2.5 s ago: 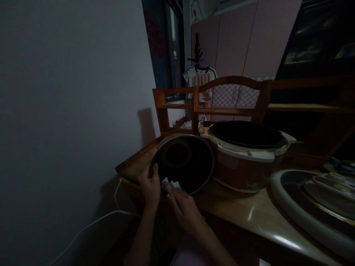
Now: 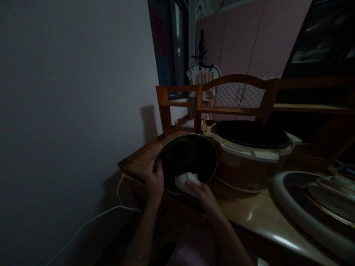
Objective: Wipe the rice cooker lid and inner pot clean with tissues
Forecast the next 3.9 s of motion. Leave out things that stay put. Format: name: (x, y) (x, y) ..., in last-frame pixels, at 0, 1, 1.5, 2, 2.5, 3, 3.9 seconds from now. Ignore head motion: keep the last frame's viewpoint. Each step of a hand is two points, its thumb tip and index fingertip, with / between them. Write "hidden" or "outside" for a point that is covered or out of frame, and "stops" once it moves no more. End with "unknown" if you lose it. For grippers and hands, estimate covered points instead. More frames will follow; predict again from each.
black-lined rice cooker inner pot: (186, 163) (186, 163) (185, 162) (185, 164) (186, 164) (183, 161) (179, 160)
white tissue: (187, 182) (190, 182) (180, 183) (172, 184) (187, 182) (173, 185) (170, 186)
left hand: (162, 159)/(162, 153) (161, 158)/(162, 152) (161, 159)/(162, 153) (162, 160)/(162, 154) (162, 161)/(162, 152) (159, 158)/(158, 153) (161, 165)/(154, 154)
right hand: (189, 181)/(185, 183) (192, 189)/(190, 177) (188, 178)/(177, 179) (172, 186)/(165, 187) (188, 189)/(187, 193) (171, 193)/(168, 182) (177, 196)/(167, 182)

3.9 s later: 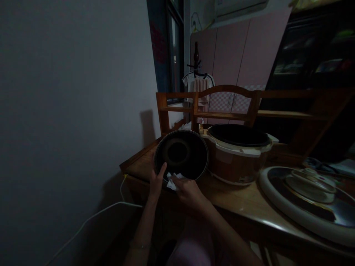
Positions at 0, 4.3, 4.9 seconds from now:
left hand: (165, 163)/(159, 154) (164, 169)/(168, 168) (165, 170)/(168, 170)

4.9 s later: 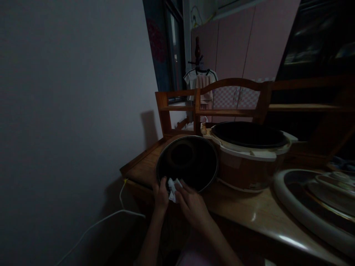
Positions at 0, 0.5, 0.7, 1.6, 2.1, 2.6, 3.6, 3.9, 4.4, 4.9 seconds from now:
white tissue: (174, 189) (174, 190) (174, 190) (174, 189) (174, 190) (174, 190) (177, 195) (182, 198) (187, 201) (188, 202)
left hand: (164, 176)/(167, 175) (164, 177)/(163, 171) (164, 177)/(163, 172) (164, 177)/(163, 172) (164, 178)/(164, 175) (163, 179)/(164, 176) (162, 180)/(162, 175) (163, 178)/(162, 172) (163, 183)/(160, 176) (176, 188)/(170, 180)
right hand: (178, 193)/(174, 183) (177, 196)/(174, 184) (178, 195)/(174, 184) (178, 190)/(174, 181) (177, 191)/(174, 181) (177, 192)/(174, 182) (180, 197)/(176, 188) (186, 199)/(182, 189) (192, 203)/(188, 191) (192, 203)/(188, 191)

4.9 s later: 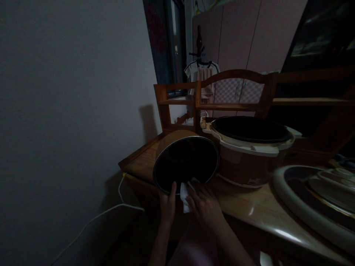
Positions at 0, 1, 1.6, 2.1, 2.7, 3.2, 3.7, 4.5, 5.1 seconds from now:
black-lined rice cooker inner pot: (186, 162) (183, 162) (183, 162) (183, 162) (183, 162) (183, 162) (184, 163) (180, 168) (181, 168)
white tissue: (185, 197) (186, 197) (186, 198) (185, 197) (186, 198) (186, 199) (186, 200) (173, 210) (177, 207)
left hand: (174, 182)/(168, 175) (178, 185)/(176, 184) (178, 186)/(178, 189) (170, 187)/(173, 187) (172, 187)/(169, 201) (177, 188)/(177, 198) (177, 187)/(178, 201) (163, 196)/(165, 197) (166, 199)/(163, 191)
right hand: (189, 197)/(186, 186) (192, 198)/(187, 186) (192, 198)/(186, 186) (192, 199)/(187, 187) (193, 199)/(187, 187) (192, 199)/(186, 186) (192, 200)/(186, 188) (179, 214)/(170, 197) (183, 208)/(177, 195)

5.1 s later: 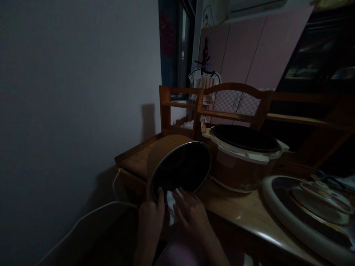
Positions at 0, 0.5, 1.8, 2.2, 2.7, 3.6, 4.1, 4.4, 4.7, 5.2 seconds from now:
white tissue: (172, 205) (183, 191) (196, 179) (197, 173) (189, 184) (188, 192) (183, 195) stops
right hand: (178, 206)/(173, 193) (191, 193)/(184, 185) (203, 184)/(194, 175) (203, 175)/(196, 165) (195, 188)/(190, 176) (191, 198)/(188, 185) (184, 203)/(184, 194) (187, 200)/(189, 201) (185, 201)/(189, 202) (182, 205)/(188, 202)

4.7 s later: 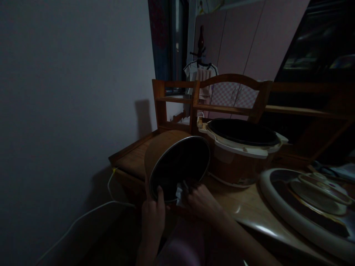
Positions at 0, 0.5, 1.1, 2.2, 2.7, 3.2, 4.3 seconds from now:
white tissue: (180, 193) (178, 194) (175, 192) (180, 189) (174, 193) (181, 185) (184, 182)
left hand: (158, 201)/(159, 187) (158, 200)/(160, 187) (159, 198)/(159, 187) (162, 196)/(161, 187) (161, 190)/(162, 188) (161, 194)/(161, 187) (162, 194)/(161, 186)
right hand: (183, 199)/(187, 199) (179, 204)/(186, 200) (177, 202)/(180, 196) (188, 195)/(182, 191) (179, 198)/(178, 192) (189, 190)/(187, 189) (191, 189)/(192, 190)

